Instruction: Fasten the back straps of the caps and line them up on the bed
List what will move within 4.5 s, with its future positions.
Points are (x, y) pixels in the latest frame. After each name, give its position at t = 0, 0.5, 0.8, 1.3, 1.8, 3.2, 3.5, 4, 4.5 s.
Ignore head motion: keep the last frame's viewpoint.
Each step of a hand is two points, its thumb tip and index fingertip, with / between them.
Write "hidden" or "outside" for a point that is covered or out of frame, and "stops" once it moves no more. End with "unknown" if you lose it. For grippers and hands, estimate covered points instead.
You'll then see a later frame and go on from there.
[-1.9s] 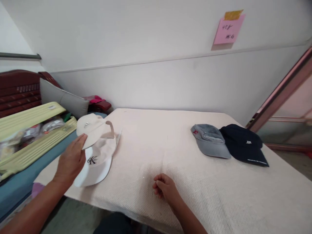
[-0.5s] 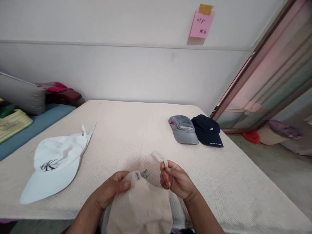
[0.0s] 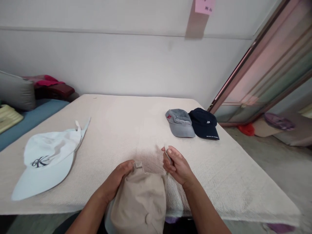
beige baseball cap: (140, 201) (141, 205) (140, 206) (140, 208) (142, 209) (142, 211) (143, 211) (145, 212) (146, 214)
left hand: (136, 166)/(138, 168) (140, 170)/(142, 170) (141, 170)/(142, 171) (141, 171)/(141, 172) (142, 172)/(143, 173) (142, 175)/(143, 174) (143, 177)/(143, 175) (145, 176)/(145, 176) (146, 179)/(146, 184)
right hand: (168, 150)/(163, 151) (155, 159)/(155, 165) (150, 166)/(152, 171) (149, 170)/(151, 177) (149, 170)/(150, 175) (149, 172)/(151, 175) (149, 171)/(151, 175) (148, 175)/(151, 180) (149, 179)/(152, 181)

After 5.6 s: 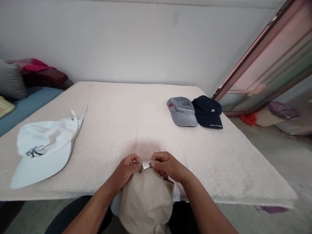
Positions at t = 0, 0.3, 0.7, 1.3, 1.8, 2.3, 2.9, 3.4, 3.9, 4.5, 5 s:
beige baseball cap: (146, 199) (146, 198) (146, 200) (146, 203) (146, 202) (147, 204) (147, 205) (147, 204) (147, 205) (146, 204) (134, 187)
left hand: (143, 165)/(137, 165) (144, 165)/(140, 164) (142, 163)/(142, 167) (145, 164)/(142, 170) (141, 167)/(138, 171) (138, 169)/(135, 171) (142, 173)/(138, 174) (142, 162)/(138, 171) (143, 166)/(137, 173) (144, 167)/(143, 168) (122, 144)/(131, 152)
right hand: (150, 164)/(154, 168) (150, 162)/(152, 163) (149, 164)/(153, 165) (147, 173)/(146, 166) (149, 173)/(147, 169) (150, 174)/(147, 170) (149, 176)/(147, 172) (150, 176)/(147, 172) (144, 176)/(143, 171) (147, 171)/(144, 164) (153, 159)/(151, 161)

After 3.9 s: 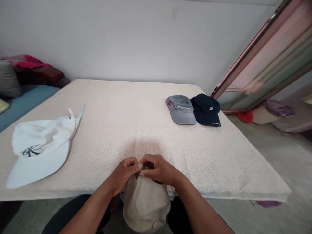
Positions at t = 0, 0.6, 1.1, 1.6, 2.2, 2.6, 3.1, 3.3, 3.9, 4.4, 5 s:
beige baseball cap: (146, 203) (145, 201) (133, 185) (146, 175) (120, 144) (150, 99) (157, 107) (153, 108) stops
white CK logo cap: (39, 149) (39, 149) (39, 149) (39, 149) (39, 149) (39, 149) (39, 149) (39, 149) (39, 149) (35, 150) (19, 151)
left hand: (142, 165)/(136, 171) (143, 165)/(142, 166) (121, 143)/(130, 150) (127, 147)/(136, 150) (93, 134)/(98, 126) (119, 137)/(124, 137) (123, 141)/(125, 141) (122, 140)/(124, 140) (79, 159)/(76, 158) (32, 179)/(30, 180) (15, 179)/outside
right hand: (143, 174)/(142, 169) (146, 169)/(144, 162) (152, 157)/(150, 159) (165, 135)/(162, 138) (149, 154)/(143, 150) (164, 117)/(165, 118) (165, 121)/(169, 122) (164, 120)/(169, 121) (153, 134)/(156, 132) (134, 147)/(134, 144) (126, 147)/(125, 150)

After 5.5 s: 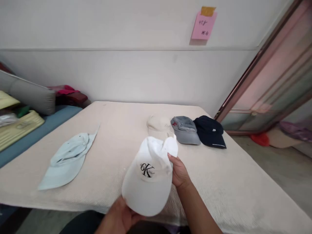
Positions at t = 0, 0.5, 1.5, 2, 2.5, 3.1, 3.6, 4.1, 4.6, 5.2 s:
white CK logo cap: (149, 174) (148, 189) (153, 205) (153, 207) (154, 207) (153, 208) (152, 209) (152, 212) stops
right hand: (167, 154)/(163, 149) (170, 184)/(161, 174) (174, 159)/(171, 160) (165, 167)/(164, 174) (156, 171)/(157, 177) (156, 172)/(162, 180) (156, 175)/(160, 181) (156, 182)/(158, 189) (157, 182)/(159, 190) (155, 179)/(155, 181)

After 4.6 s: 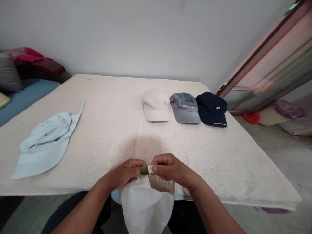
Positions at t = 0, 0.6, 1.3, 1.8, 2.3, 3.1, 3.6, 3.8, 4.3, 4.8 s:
left hand: (146, 170)/(143, 177) (146, 168)/(148, 174) (144, 169)/(147, 170) (148, 176)/(145, 179) (147, 176)/(142, 178) (149, 176)/(144, 180) (148, 182)/(148, 181) (142, 173)/(146, 175) (148, 175)/(146, 178) (145, 167)/(143, 178)
right hand: (152, 169)/(154, 176) (150, 165)/(150, 166) (155, 162)/(155, 172) (151, 171)/(154, 174) (152, 173)/(155, 174) (148, 172)/(151, 172) (150, 178)/(148, 172) (150, 177)/(148, 172) (152, 173)/(148, 169) (150, 174)/(147, 171)

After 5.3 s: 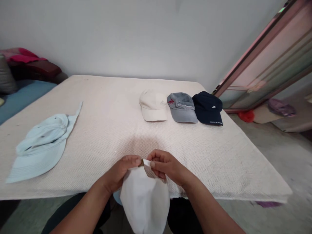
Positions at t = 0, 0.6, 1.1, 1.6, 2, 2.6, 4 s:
white CK logo cap: (145, 198) (136, 164) (234, 151) (231, 153) (231, 157) stops
light blue baseball cap: (41, 146) (41, 146) (41, 146) (41, 146) (41, 146) (21, 151) (120, 208)
left hand: (141, 160)/(139, 166) (108, 133)/(115, 127) (149, 147)/(154, 145) (152, 149)/(156, 147) (109, 146)/(108, 145) (28, 178)/(19, 186) (93, 173)/(110, 185)
right hand: (150, 163)/(149, 163) (167, 169)/(159, 157) (253, 156)/(241, 148) (272, 163)/(262, 159) (170, 155)/(167, 153) (113, 168)/(109, 171) (174, 200)/(158, 187)

